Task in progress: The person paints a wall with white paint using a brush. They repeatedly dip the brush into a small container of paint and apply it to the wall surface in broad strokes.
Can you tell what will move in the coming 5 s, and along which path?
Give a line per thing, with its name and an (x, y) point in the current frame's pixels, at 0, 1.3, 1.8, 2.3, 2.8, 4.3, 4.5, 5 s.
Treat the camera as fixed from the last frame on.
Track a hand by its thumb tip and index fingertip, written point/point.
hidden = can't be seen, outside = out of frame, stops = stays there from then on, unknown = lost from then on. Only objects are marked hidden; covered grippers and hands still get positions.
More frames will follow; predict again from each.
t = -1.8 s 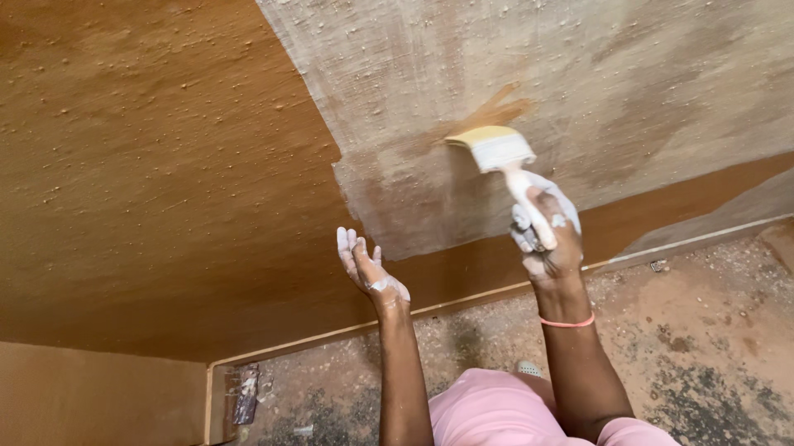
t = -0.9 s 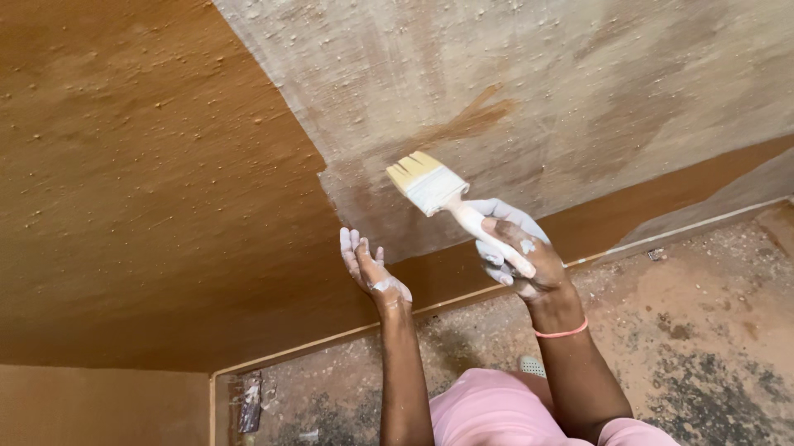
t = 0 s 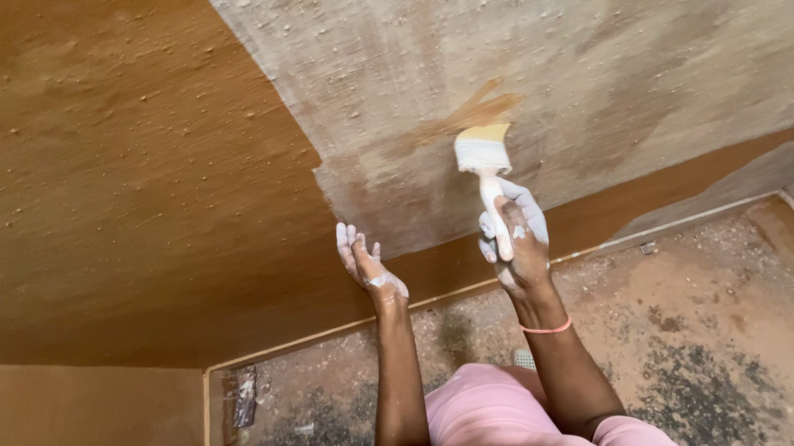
white-handled paintbrush: (486, 173) (511, 149) (454, 186) (492, 166) (499, 162) (541, 153) (555, 157) (443, 195)
right hand: (503, 197)/(492, 187) (504, 189)/(519, 166) (461, 222)/(462, 195) (516, 191)/(503, 176) (506, 190)/(508, 173) (563, 182)/(557, 164) (560, 187)/(553, 172) (482, 209)/(464, 200)

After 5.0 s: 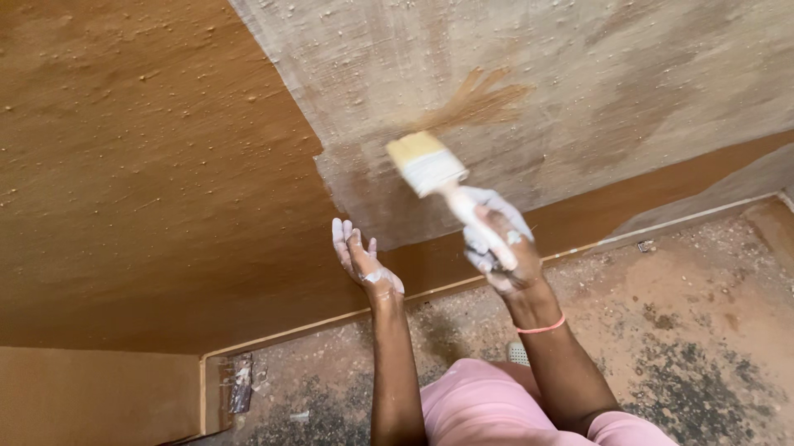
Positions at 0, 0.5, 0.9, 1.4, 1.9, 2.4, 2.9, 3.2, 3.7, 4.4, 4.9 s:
white-handled paintbrush: (447, 190) (545, 152) (442, 197) (515, 182) (464, 189) (561, 324) (695, 435) outside outside outside outside
left hand: (351, 233)/(337, 221) (352, 232)/(338, 218) (351, 231)/(338, 218) (354, 230)/(342, 217) (350, 230)/(339, 218) (421, 224)/(424, 209) (591, 316)/(601, 305) (637, 381)/(642, 361) (644, 411)/(640, 387) (626, 413)/(628, 388) (618, 410)/(618, 383)
right hand: (486, 205)/(468, 196) (543, 183)/(542, 168) (482, 213)/(465, 203) (531, 198)/(520, 188) (496, 213)/(477, 197) (573, 332)/(569, 328) outside/(693, 433) outside outside outside outside

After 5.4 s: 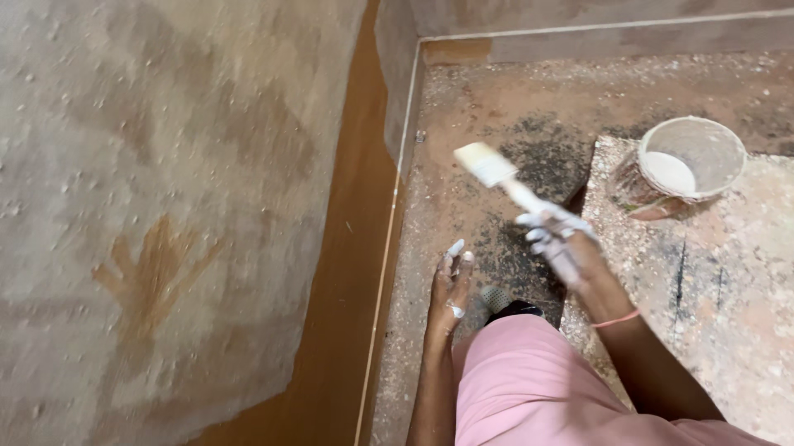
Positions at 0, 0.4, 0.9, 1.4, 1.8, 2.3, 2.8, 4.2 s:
white-handled paintbrush: (509, 185) (396, 274) (380, 310) (380, 296) (383, 254) (367, 239) (217, 119) (258, 105)
left hand: (468, 258)/(459, 243) (412, 287)/(421, 273) (403, 322)/(405, 308) (400, 301)/(407, 289) (407, 257)/(393, 255) (397, 250)/(382, 235) (359, 266)/(346, 258) (195, 353)/(162, 381)
right hand: (545, 213)/(529, 205) (444, 287)/(428, 288) (420, 334)/(409, 331) (422, 290)/(415, 280) (420, 268)/(395, 249) (387, 246)/(370, 235) (244, 132)/(238, 119) (271, 107)/(266, 101)

